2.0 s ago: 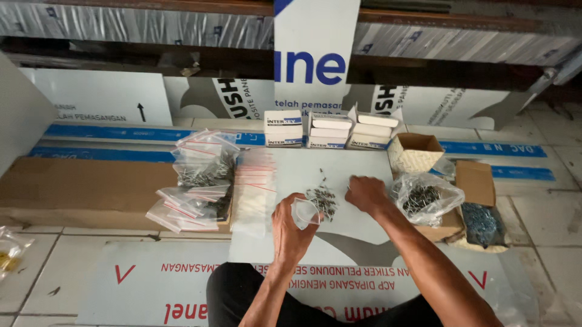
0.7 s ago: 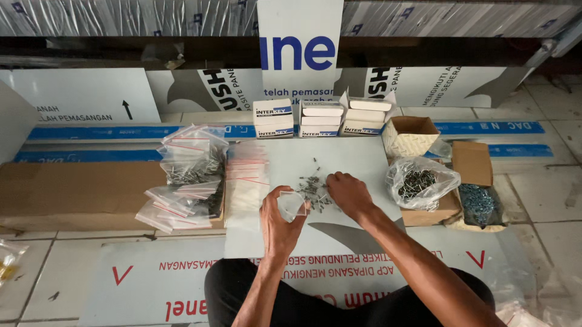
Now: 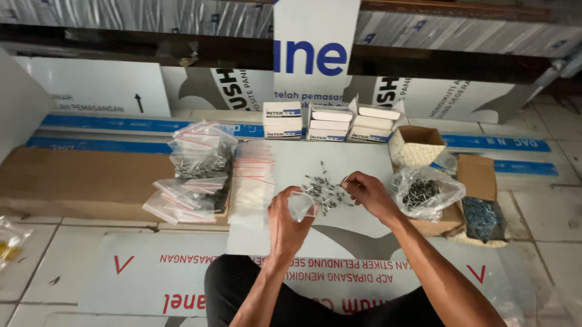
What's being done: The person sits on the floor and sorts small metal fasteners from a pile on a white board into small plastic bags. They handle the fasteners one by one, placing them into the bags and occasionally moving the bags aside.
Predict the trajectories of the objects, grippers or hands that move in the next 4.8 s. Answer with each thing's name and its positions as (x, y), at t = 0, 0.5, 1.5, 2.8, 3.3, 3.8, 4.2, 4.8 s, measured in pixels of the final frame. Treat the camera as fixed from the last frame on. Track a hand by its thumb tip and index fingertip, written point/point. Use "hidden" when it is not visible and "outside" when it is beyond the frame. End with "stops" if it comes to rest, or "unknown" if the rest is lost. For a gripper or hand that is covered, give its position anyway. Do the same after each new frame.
right hand: (346, 185)/(345, 185) (307, 205)/(306, 201) (355, 210)/(352, 208) (304, 199)/(301, 191) (343, 207)/(338, 198) (341, 190)/(336, 180) (345, 194)/(345, 193) (307, 201)/(303, 197)

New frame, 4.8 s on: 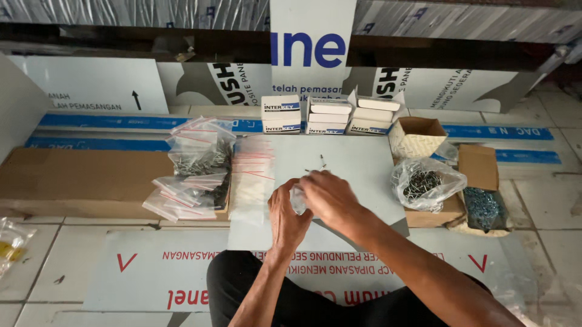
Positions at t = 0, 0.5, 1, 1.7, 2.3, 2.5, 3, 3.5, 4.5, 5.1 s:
small clear zip bag: (298, 199) (295, 199) (295, 199) (297, 197) (302, 196) (294, 195) (281, 201) (281, 200) (295, 189) (292, 189)
left hand: (310, 207)/(296, 182) (313, 203)/(294, 182) (310, 202)/(292, 182) (311, 206)/(294, 181) (314, 204)/(301, 184) (305, 205)/(289, 180) (295, 206)/(275, 183) (296, 205)/(275, 185) (311, 193)/(289, 170) (308, 193)/(288, 172)
right hand: (307, 195)/(303, 192) (339, 183)/(337, 177) (344, 183)/(344, 185) (301, 194)/(301, 187) (315, 200)/(309, 198) (348, 176)/(349, 172) (338, 195)/(340, 190) (343, 191)/(342, 186) (340, 170)/(339, 170) (337, 187)/(339, 190)

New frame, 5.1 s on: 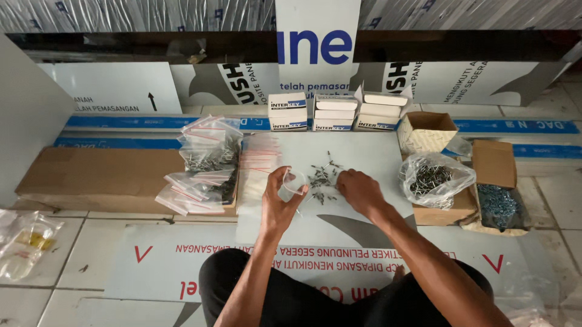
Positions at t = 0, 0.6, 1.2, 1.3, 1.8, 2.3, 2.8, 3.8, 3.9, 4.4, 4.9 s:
small clear zip bag: (292, 185) (300, 184) (296, 184) (297, 184) (296, 184) (293, 184) (278, 185) (294, 187) stops
small metal rivet: hidden (311, 162) (300, 166) (302, 163) (299, 170) hidden hidden hidden hidden hidden hidden
left hand: (307, 188)/(288, 169) (312, 192)/(295, 169) (309, 192)/(291, 170) (309, 192)/(291, 170) (309, 191)/(290, 170) (306, 190)/(287, 169) (293, 186)/(272, 170) (308, 193)/(288, 172) (306, 194)/(289, 173) (303, 191)/(283, 172) (301, 190)/(283, 171)
right hand: (339, 184)/(342, 187) (313, 164)/(311, 168) (300, 174)/(303, 173) (303, 168)/(305, 167) (301, 172)/(300, 172) (317, 162)/(316, 162) (347, 187)/(347, 188) (306, 187)/(311, 186) (309, 188)/(311, 187) (349, 194)/(347, 183) (336, 181)/(338, 181)

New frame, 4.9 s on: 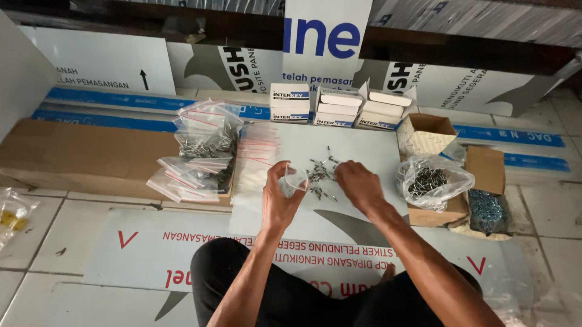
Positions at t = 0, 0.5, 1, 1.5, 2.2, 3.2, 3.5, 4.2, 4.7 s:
small clear zip bag: (294, 181) (290, 169) (292, 166) (287, 164) (292, 166) (282, 167) (280, 164) (285, 168) (289, 172)
left hand: (306, 185)/(288, 163) (303, 172)/(287, 150) (307, 173)/(291, 147) (303, 166)/(285, 145) (305, 171)/(289, 147) (298, 169)/(277, 150) (297, 168)/(276, 149) (301, 172)/(280, 151) (305, 175)/(285, 156)
right hand: (339, 178)/(341, 178) (337, 179)/(336, 176) (301, 161)/(302, 161) (349, 161)/(344, 151) (344, 164)/(346, 163) (323, 157)/(330, 135) (298, 193)/(302, 165) (355, 169)/(355, 166) (346, 200)/(346, 196)

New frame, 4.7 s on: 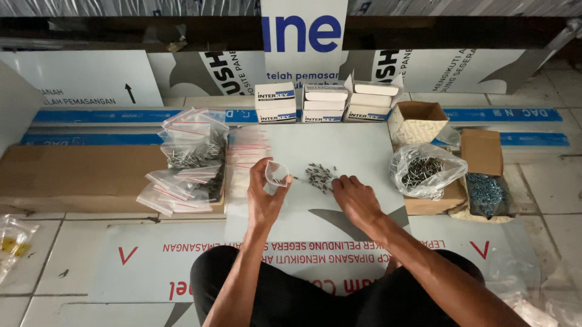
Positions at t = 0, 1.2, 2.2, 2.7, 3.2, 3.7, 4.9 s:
small clear zip bag: (276, 176) (284, 180) (289, 180) (288, 178) (286, 178) stops
left hand: (292, 178)/(270, 160) (299, 183)/(278, 160) (302, 182)/(283, 160) (301, 178)/(282, 159) (299, 182)/(281, 159) (299, 181)/(280, 158) (296, 179)/(276, 157)
right hand: (340, 198)/(340, 193) (332, 157)/(333, 160) (316, 166)/(315, 165) (319, 151)/(317, 148) (338, 179)/(337, 173) (341, 171)/(334, 159) (329, 175)/(328, 171)

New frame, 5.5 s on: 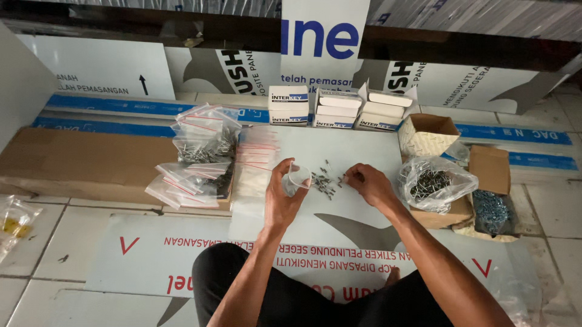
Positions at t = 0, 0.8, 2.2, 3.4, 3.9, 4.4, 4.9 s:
right hand: (346, 177)/(348, 175) (313, 176)/(314, 175) (352, 177)/(352, 180) (345, 186)/(346, 186) (336, 185)/(336, 179) (331, 173)/(335, 170) (305, 179)/(310, 175)

